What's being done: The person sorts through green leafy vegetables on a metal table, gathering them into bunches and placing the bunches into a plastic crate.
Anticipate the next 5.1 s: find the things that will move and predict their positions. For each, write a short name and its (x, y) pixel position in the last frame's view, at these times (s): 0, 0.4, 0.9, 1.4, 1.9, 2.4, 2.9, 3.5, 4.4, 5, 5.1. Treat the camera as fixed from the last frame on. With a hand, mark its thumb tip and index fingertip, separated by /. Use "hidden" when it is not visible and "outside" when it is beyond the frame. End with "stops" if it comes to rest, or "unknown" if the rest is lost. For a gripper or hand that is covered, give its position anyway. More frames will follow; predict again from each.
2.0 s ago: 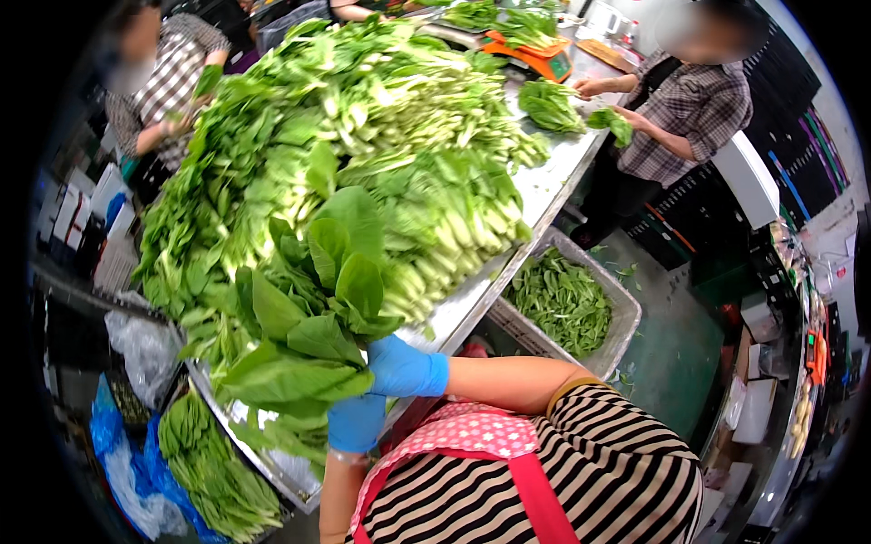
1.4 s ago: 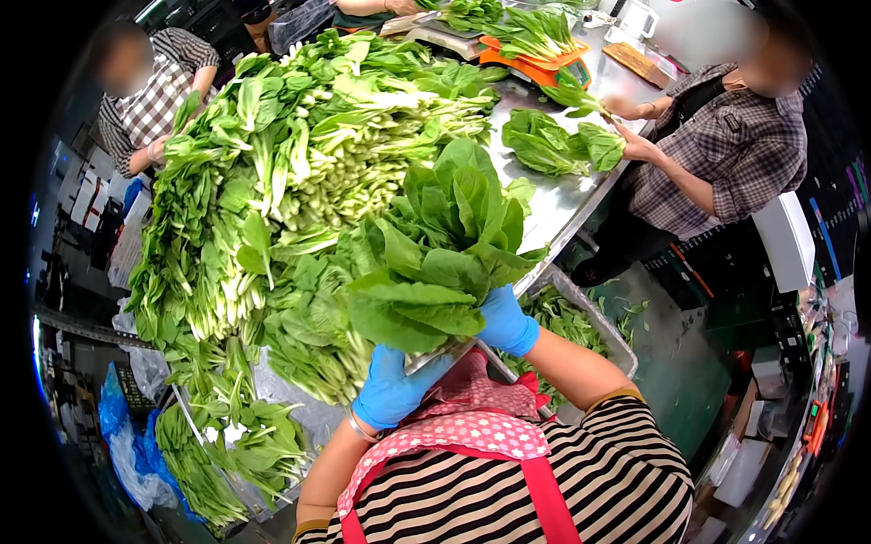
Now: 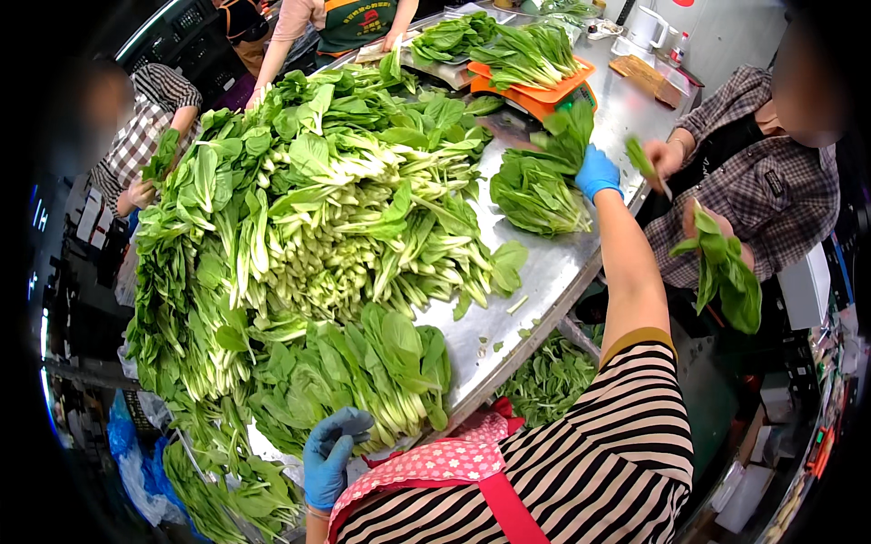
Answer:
large bunch of leafy greens: (566, 139) (561, 123) (561, 150) (566, 156) (566, 156) (566, 156) hidden hidden hidden hidden hidden
handful of loose leafy greens: (259, 496) (259, 496) (259, 496) (259, 496) (259, 496) (267, 490) (273, 477) (364, 488) (300, 423) stops
left hand: (349, 440)/(349, 415) (344, 421)/(346, 404) (337, 432)/(339, 412) (350, 474)/(352, 448) (317, 514)/(311, 494) (278, 514)/(245, 497) (260, 506)/(262, 476) outside/(339, 537) (305, 467)/(296, 454) (284, 501)/(269, 483) (281, 508)/(265, 491)
right hand: (579, 172)/(588, 152) (571, 165)/(582, 141) (575, 193)/(611, 144) (582, 205)/(608, 181) (490, 355)/(480, 325) (267, 484)/(241, 439) (290, 494)/(262, 471) (366, 516)/(371, 486) (338, 487)/(329, 462) (308, 458)/(315, 424) (310, 465)/(316, 436)

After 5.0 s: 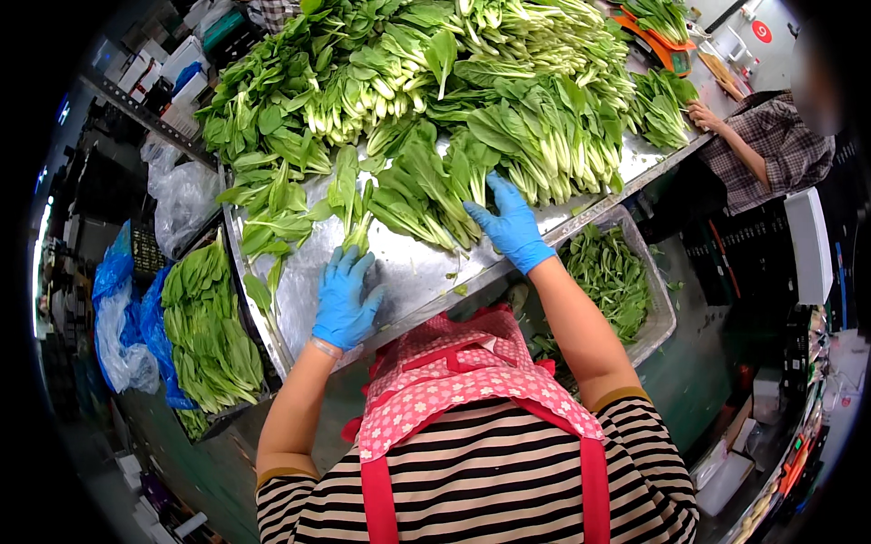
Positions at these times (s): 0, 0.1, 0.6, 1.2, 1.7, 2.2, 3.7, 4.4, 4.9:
bunch of bok choy stalks: hidden hidden (434, 169) (366, 236) (366, 252) (353, 246) (301, 305) (329, 274) (321, 281)
left hand: (379, 290)/(369, 258) (373, 299)/(359, 268) (398, 300)/(393, 276) (396, 266)/(401, 252) (388, 284)/(392, 268) (385, 282)/(398, 272) (354, 290)/(349, 285) (393, 266)/(398, 253) (384, 270)/(384, 267)
right hand: (464, 208)/(491, 168) (478, 206)/(508, 165) (449, 219)/(452, 215) (418, 267)/(412, 264) (398, 289)/(393, 283) (407, 278)/(386, 296) (428, 242)/(440, 230) (413, 262)/(418, 253) (423, 267)/(411, 261)

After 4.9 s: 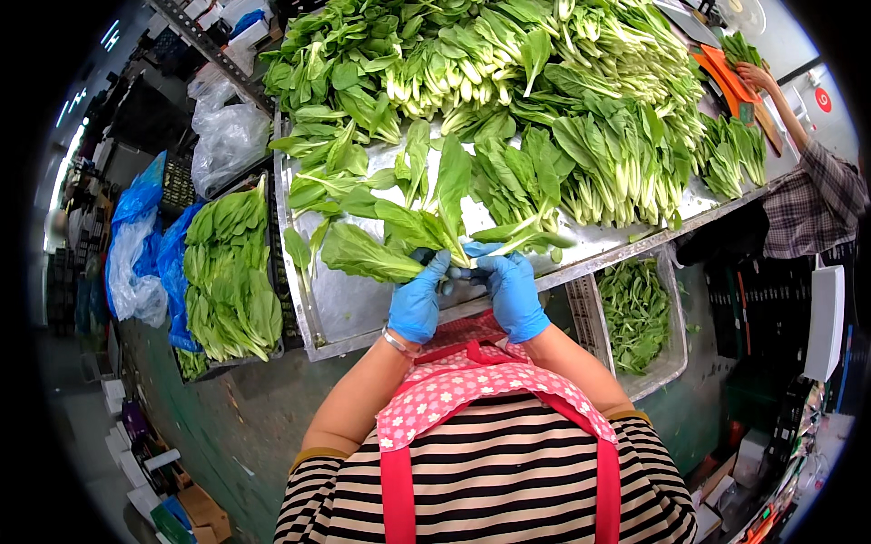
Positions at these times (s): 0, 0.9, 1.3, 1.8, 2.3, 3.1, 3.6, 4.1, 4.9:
bunch of bok choy stalks: (374, 252) (368, 262) (343, 283) (307, 267) (330, 285) (370, 242) (336, 259) (375, 263) (364, 258)
left hand: (443, 255)/(443, 251) (419, 278)/(428, 261) (383, 259)/(399, 250) (361, 276)/(365, 277) (380, 281)/(393, 273) (409, 243)/(410, 232) (376, 268)/(382, 249) (431, 267)/(430, 255) (412, 262)/(425, 252)
right hand: (483, 261)/(471, 251) (460, 263)/(447, 256) (448, 274)/(437, 261) (449, 259)/(465, 231) (409, 292)/(409, 283) (480, 272)/(485, 262) (485, 245)/(481, 241) (466, 261)/(462, 251) (528, 230)/(527, 205)

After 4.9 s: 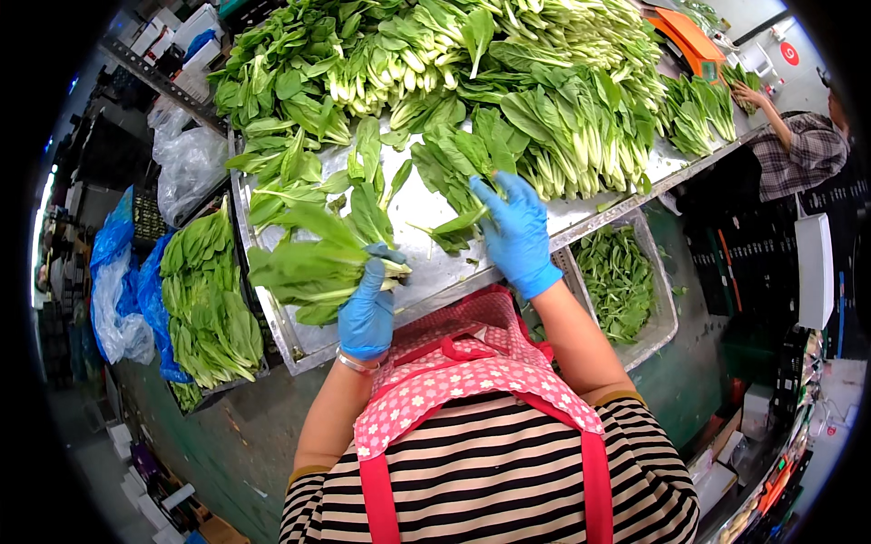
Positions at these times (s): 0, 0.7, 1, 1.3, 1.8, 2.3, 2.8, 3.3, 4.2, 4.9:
bunch of bok choy stalks: (323, 265) (316, 265) (301, 273) (314, 271) (346, 246) (291, 271) (313, 263) (322, 245) (354, 236) (352, 234)
left hand: (370, 263)/(383, 250) (352, 256)/(365, 243) (338, 262)/(350, 249) (377, 261)/(373, 258) (401, 245)/(399, 232) (333, 266)/(336, 245) (372, 266)/(364, 249) (361, 242)/(372, 229) (389, 249)/(406, 238) (382, 256)/(395, 243)
right hand: (488, 214)/(483, 188) (458, 230)/(460, 202) (457, 218)/(463, 208) (454, 214)/(463, 205) (457, 200)/(454, 201) (417, 256)/(423, 249) (448, 208)/(439, 214) (429, 271)/(425, 253) (505, 203)/(514, 193) (501, 192)/(510, 176)

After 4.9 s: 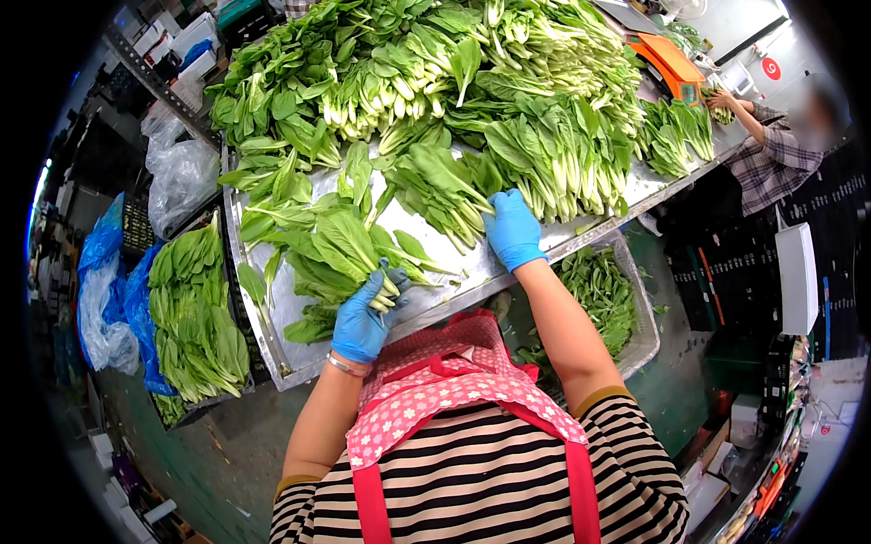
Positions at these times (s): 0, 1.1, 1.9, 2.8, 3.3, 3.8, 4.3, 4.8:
bunch of bok choy stalks: (340, 256) (339, 237) (218, 278) (335, 240) (347, 232) (254, 266) (297, 252) (301, 252)
left hand: (369, 278)/(381, 265) (395, 261)/(391, 249) (268, 290)/(273, 273) (402, 265)/(393, 240) (399, 269)/(395, 261) (298, 279)/(301, 266) (344, 276)/(350, 256) (348, 279)/(353, 260)
right hand: (484, 217)/(492, 201) (411, 269)/(406, 261) (412, 264)/(401, 240) (435, 246)/(442, 232) (414, 279)/(416, 262) (451, 250)/(462, 239) (472, 230)/(483, 219) (472, 226)/(465, 224)

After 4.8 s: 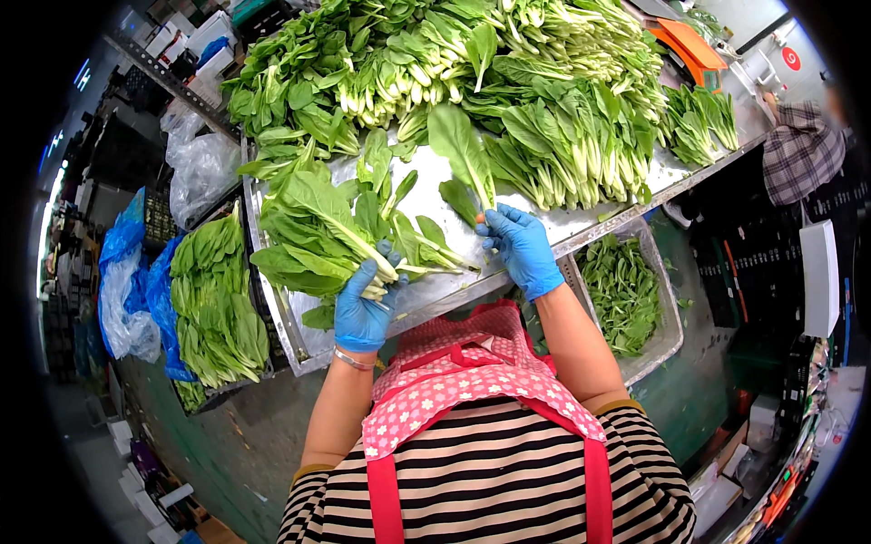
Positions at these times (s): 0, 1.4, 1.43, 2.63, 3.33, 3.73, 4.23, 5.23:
bunch of bok choy stalks: (320, 238) (279, 284) (277, 289) (305, 252) (382, 211) (381, 214) (366, 221) (363, 210)
bok choy stalk: hidden hidden hidden hidden (573, 130) (525, 106) (489, 151) (377, 169)
left hand: (366, 265)/(372, 246) (318, 292)/(324, 276) (316, 297)/(322, 280) (339, 276)/(352, 256) (419, 252)/(432, 241) (418, 251)/(430, 238) (413, 248)/(427, 232) (396, 245)/(403, 224)
right hand: (492, 211)/(485, 209) (443, 260)/(443, 229) (438, 251)/(435, 221) (472, 203)/(479, 174) (582, 170)/(591, 167) (553, 172)/(548, 172) (497, 221)/(489, 222) (548, 196)/(551, 192)

